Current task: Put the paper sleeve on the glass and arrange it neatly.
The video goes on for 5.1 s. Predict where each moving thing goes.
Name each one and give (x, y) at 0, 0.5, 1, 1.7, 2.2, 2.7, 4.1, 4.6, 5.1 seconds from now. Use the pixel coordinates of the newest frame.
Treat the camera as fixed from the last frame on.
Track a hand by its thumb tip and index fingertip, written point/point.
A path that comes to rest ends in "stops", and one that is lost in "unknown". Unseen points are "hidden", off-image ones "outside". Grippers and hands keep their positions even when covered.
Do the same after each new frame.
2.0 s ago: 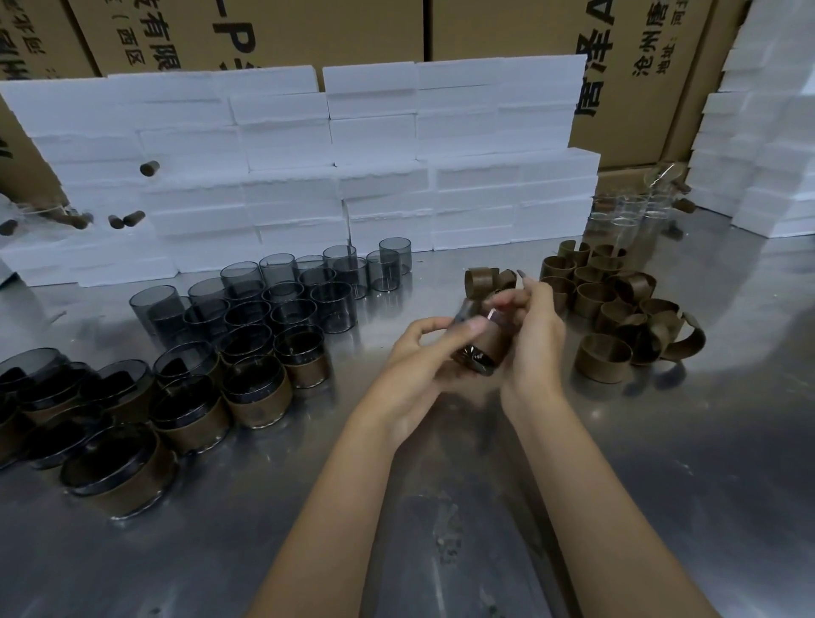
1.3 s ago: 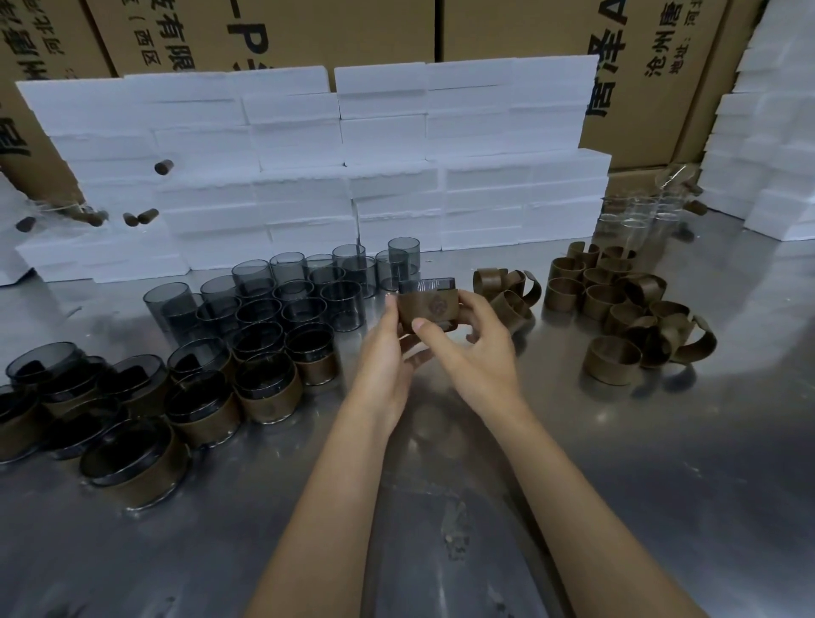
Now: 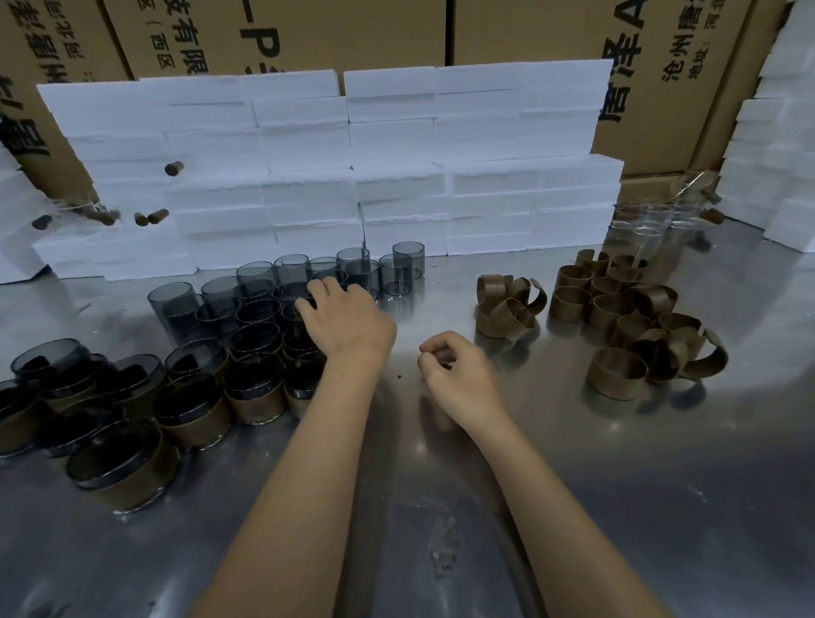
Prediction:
left hand: (369, 312)/(349, 301) (460, 321)/(423, 304) (440, 309)/(420, 302) (434, 298)/(470, 314) (406, 303)/(417, 311) (426, 286)/(438, 312) (445, 303)/(426, 308) (470, 311)/(425, 288) (443, 315)/(437, 310)
right hand: (421, 358)/(417, 353) (464, 304)/(468, 318) (468, 296)/(428, 350) (458, 294)/(430, 316) (479, 306)/(450, 320) (452, 296)/(422, 326) (461, 315)/(429, 315) (484, 306)/(453, 305) (469, 316)/(462, 324)

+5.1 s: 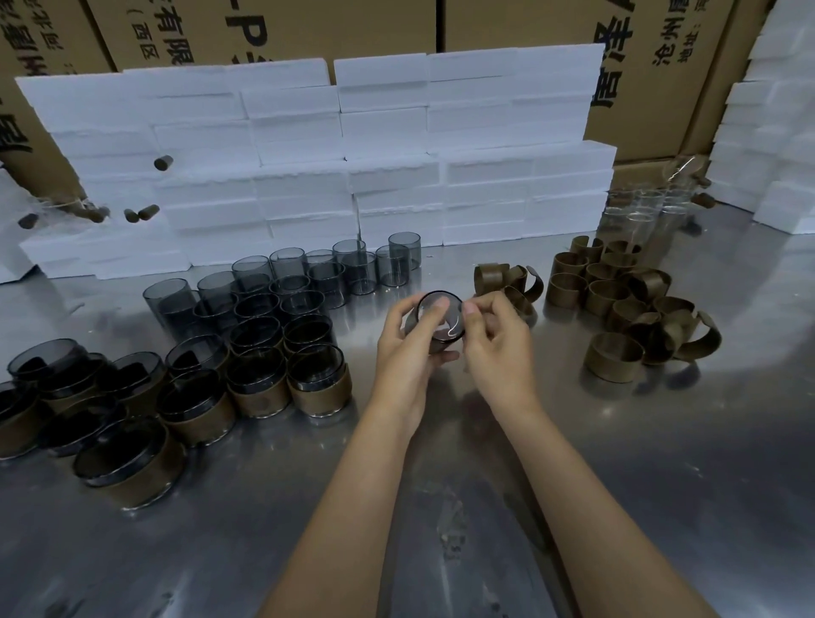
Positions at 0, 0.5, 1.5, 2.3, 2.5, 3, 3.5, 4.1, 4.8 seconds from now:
smoky ribbed glass: (439, 319) (434, 326) (410, 314) (444, 334) (454, 327) (448, 368) (456, 380) (465, 372) (427, 304)
brown paper sleeve: (518, 303) (512, 310) (443, 314) (469, 320) (475, 320) (450, 389) (458, 379) (466, 359) (429, 305)
left hand: (444, 304)/(437, 299) (440, 300)/(431, 300) (447, 298)/(420, 283) (470, 319)/(456, 300) (468, 327)/(461, 301) (419, 307)/(429, 331) (425, 309)/(419, 348) (445, 304)/(453, 339) (402, 304)/(436, 298)
right hand: (469, 305)/(463, 313) (507, 325)/(509, 310) (450, 322)/(437, 335) (477, 272)/(431, 321) (483, 275)/(441, 314) (463, 301)/(467, 328) (443, 302)/(457, 327) (470, 290)/(483, 327) (418, 319)/(425, 292)

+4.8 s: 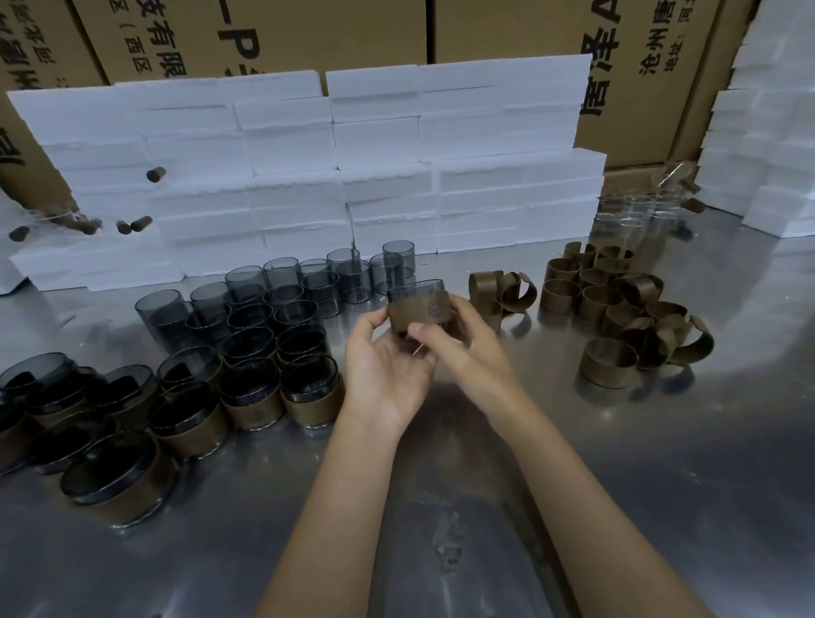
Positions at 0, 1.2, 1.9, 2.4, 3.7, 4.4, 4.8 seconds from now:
smoky ribbed glass: (420, 312) (401, 344) hidden hidden (325, 373) stops
brown paper sleeve: (422, 313) hidden hidden hidden (330, 387) stops
smoky ribbed glass: (294, 315) (294, 315) (294, 315) (294, 315) (455, 321) (459, 322) (459, 329)
left hand: (396, 312)/(430, 306) (412, 331)/(388, 314) (391, 350)/(373, 312) (379, 344)/(368, 319) (440, 302)/(435, 304) (428, 284)/(464, 304) (446, 302)/(454, 312)
right hand: (412, 328)/(419, 300) (417, 376)/(411, 341) (416, 363)/(425, 330) (421, 356)/(428, 336) (468, 285)/(430, 318) (441, 295)/(431, 306) (487, 287)/(435, 320)

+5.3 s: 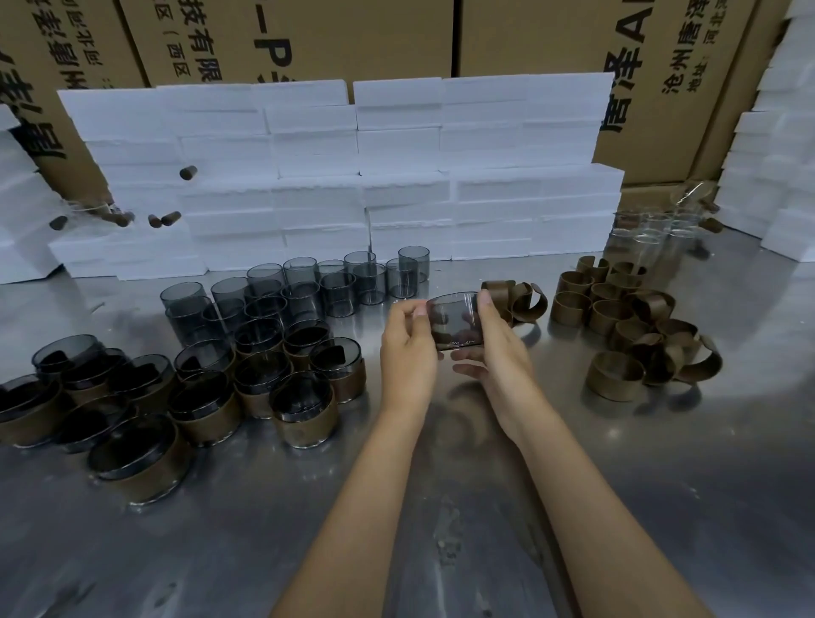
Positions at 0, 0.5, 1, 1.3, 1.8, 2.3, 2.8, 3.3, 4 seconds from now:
smoky ribbed glass: (455, 321) (454, 331) (459, 312) (435, 330) (464, 333) (442, 335) (423, 334) (420, 334) (443, 333)
brown paper sleeve: (497, 323) (497, 323) (497, 323) (497, 323) (493, 325) (490, 327) (487, 329) (446, 332) (457, 330)
left hand: (418, 307)/(434, 306) (440, 297)/(459, 311) (467, 328)/(450, 291) (434, 301)/(416, 310) (452, 303)/(471, 318) (431, 306)/(433, 316) (418, 309)/(421, 318) (442, 295)/(434, 313) (463, 315)/(445, 309)
right hand: (475, 290)/(454, 314) (476, 293)/(437, 311) (487, 309)/(455, 317) (460, 320)/(434, 323) (482, 289)/(452, 326) (475, 316)/(463, 326) (482, 322)/(487, 337) (464, 334)/(464, 339) (457, 291)/(444, 308)

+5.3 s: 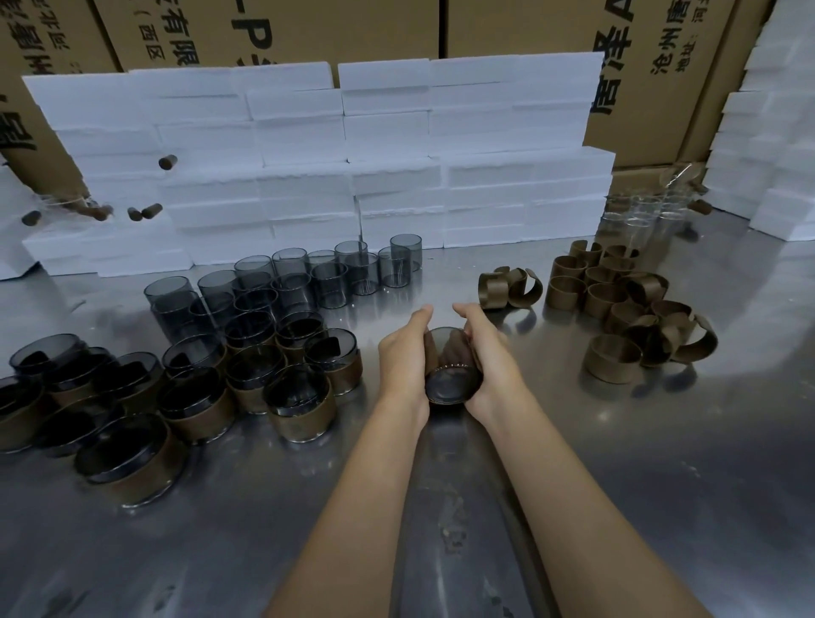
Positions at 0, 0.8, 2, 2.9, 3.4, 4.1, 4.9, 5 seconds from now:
smoky ribbed glass: (451, 366) (484, 348) (430, 322) (384, 344) (356, 357) stops
brown paper sleeve: (451, 363) (488, 344) (432, 338) (387, 357) (357, 369) stops
smoky ribbed glass: (256, 302) (256, 302) (256, 302) (256, 302) (256, 302) (298, 248) (456, 321) (455, 319)
left hand: (434, 310)/(430, 334) (504, 327)/(484, 329) (441, 303)/(421, 291) (400, 330)/(397, 297) (354, 292)/(340, 276) (292, 250)/(297, 249) (424, 297)/(430, 296) (420, 293)/(426, 300)
right hand: (447, 309)/(465, 338) (506, 281)/(508, 322) (409, 349)/(438, 306) (409, 366)/(397, 366) (409, 348)/(406, 332) (414, 333)/(409, 328) (486, 294)/(446, 316) (485, 297)/(453, 313)

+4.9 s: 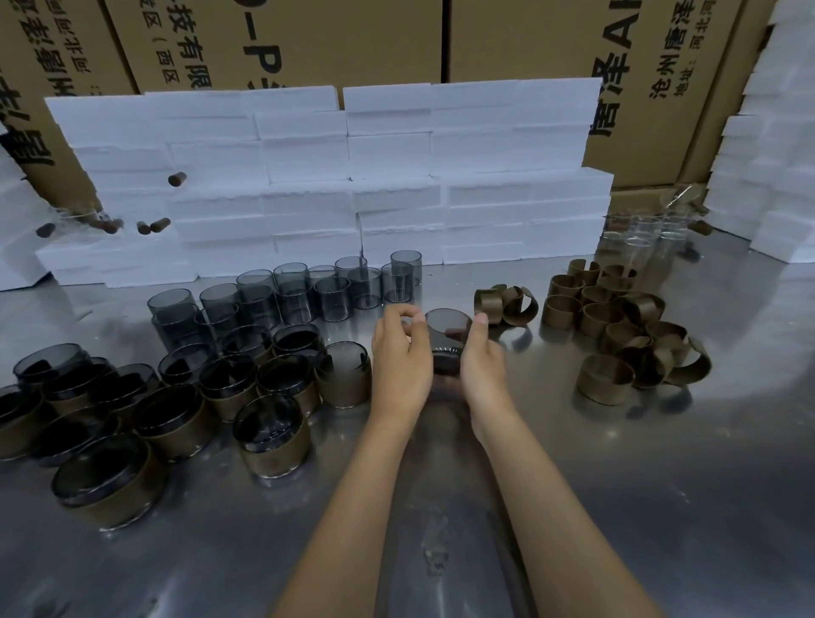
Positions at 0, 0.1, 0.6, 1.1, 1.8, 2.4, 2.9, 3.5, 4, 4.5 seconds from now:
smoky ribbed glass: (446, 339) (445, 337) (431, 338) (426, 331) (440, 330) (430, 335) (460, 331) (434, 341) (439, 338) (428, 344)
left hand: (417, 314)/(423, 314) (414, 310)/(420, 317) (427, 294)/(439, 315) (394, 300)/(415, 314) (407, 300)/(420, 324) (416, 293)/(429, 311) (467, 331)/(453, 300) (394, 317)/(409, 326) (417, 331)/(434, 325) (410, 314)/(432, 330)
right hand: (479, 312)/(440, 333) (478, 315)/(446, 330) (448, 301)/(416, 329) (445, 307)/(432, 322) (477, 309)/(448, 316) (452, 297)/(429, 299) (487, 309)/(444, 313) (450, 312)/(421, 330) (460, 301)/(447, 333) (449, 315)/(449, 339)

